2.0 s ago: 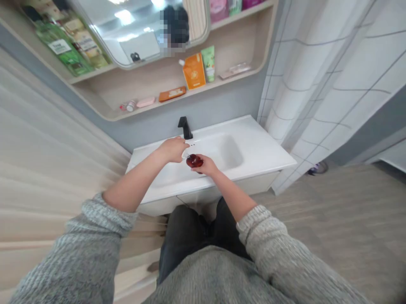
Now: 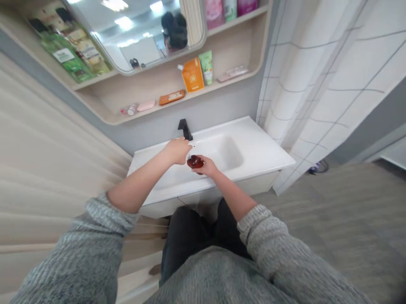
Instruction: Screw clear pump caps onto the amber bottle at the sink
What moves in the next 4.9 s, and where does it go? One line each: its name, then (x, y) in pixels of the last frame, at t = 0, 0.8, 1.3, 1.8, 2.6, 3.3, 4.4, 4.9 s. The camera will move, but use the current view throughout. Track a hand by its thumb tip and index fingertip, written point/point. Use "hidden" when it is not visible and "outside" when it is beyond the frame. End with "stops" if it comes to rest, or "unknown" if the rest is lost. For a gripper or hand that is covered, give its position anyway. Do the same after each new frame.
amber bottle: (195, 162) (199, 161) (230, 146) (257, 144) stops
small clear bottle: (190, 154) (174, 169) (176, 169) (176, 169) (181, 171) (189, 171) (190, 174) (190, 174)
clear pump cap with tube: hidden (137, 189) (137, 189) (137, 189) (137, 189) (156, 182) (170, 176) (171, 168)
left hand: (184, 158)/(190, 152) (178, 172)/(171, 168) (181, 173)/(172, 169) (182, 173)/(173, 169) (184, 176)/(175, 167) (157, 178)/(157, 176) (172, 179)/(170, 176) (173, 170)/(172, 169)
right hand: (192, 171)/(194, 158) (194, 166)/(199, 156) (224, 149)/(233, 139) (249, 147)/(262, 139) (187, 179)/(186, 164) (186, 179)/(190, 168) (188, 183)/(187, 169) (187, 183)/(186, 169)

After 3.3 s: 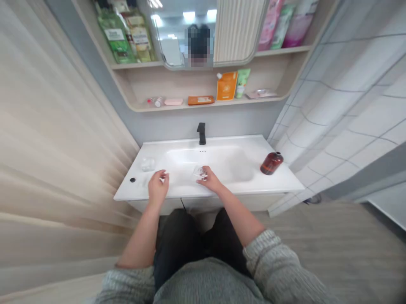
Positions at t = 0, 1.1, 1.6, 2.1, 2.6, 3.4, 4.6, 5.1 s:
clear pump cap with tube: (164, 177) (182, 173) (184, 166) (194, 172) (196, 171) (195, 171) (194, 169) (193, 173)
left hand: (167, 173)/(167, 170) (186, 177)/(183, 174) (188, 169)/(186, 167) (193, 177)/(201, 173) (197, 177)/(200, 171) (195, 176)/(196, 172) (198, 174)/(195, 167) (190, 176)/(192, 175)

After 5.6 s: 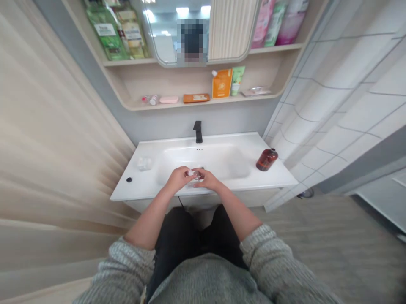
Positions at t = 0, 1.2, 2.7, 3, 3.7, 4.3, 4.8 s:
small clear bottle: (196, 177) (133, 169) (139, 175) (139, 175) (144, 164) (145, 160) (145, 160)
small clear bottle: (145, 163) (145, 163) (199, 172) (199, 172) stops
clear pump cap with tube: (191, 173) hidden (142, 157) stops
left hand: (194, 176)/(190, 176) (144, 168)/(121, 165) (181, 170)/(181, 167) (140, 178)/(126, 176) (151, 164)/(141, 162) (196, 172)/(197, 173) (200, 175)/(198, 168)
right hand: (192, 186)/(191, 172) (195, 177)/(195, 176) (195, 179)/(200, 168) (196, 178)/(200, 168) (195, 179)/(199, 169) stops

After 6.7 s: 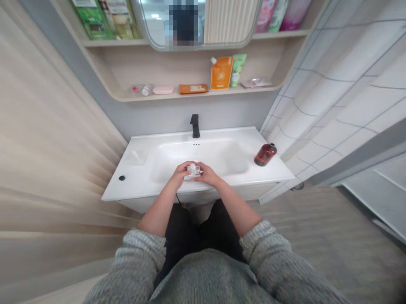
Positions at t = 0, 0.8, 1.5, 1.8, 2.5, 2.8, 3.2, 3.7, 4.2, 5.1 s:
clear pump cap with tube: (192, 167) (191, 167) (189, 164) (188, 160) (185, 159) (184, 156) (185, 159) (157, 168) (131, 180) (134, 178)
left hand: (193, 172)/(193, 166) (194, 172)/(192, 165) (195, 167)/(192, 162) (191, 165)/(190, 157) (189, 160)/(190, 155) (187, 159)/(187, 154) (188, 161)/(188, 156) (160, 166)/(156, 165) (133, 177)/(128, 181) (185, 179)/(184, 163)

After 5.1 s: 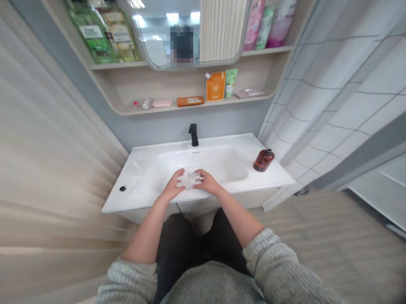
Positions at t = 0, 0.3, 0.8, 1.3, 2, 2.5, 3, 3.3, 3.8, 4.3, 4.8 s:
amber bottle: (263, 160) (263, 160) (263, 160) (263, 160) (233, 163) (201, 168) (201, 171) stops
small clear bottle: (192, 180) (192, 179) (190, 176) (189, 175) (187, 174) (183, 171) stops
left hand: (185, 187)/(184, 172) (194, 188)/(191, 176) (194, 184)/(189, 174) (194, 182)/(188, 173) (191, 180)/(185, 171) (188, 177)/(183, 168) unknown
right hand: (191, 188)/(194, 175) (191, 188)/(193, 173) (206, 173)/(209, 165) (256, 165)/(282, 157) (228, 169)/(236, 160) (200, 178)/(201, 166) (200, 181)/(199, 169) stops

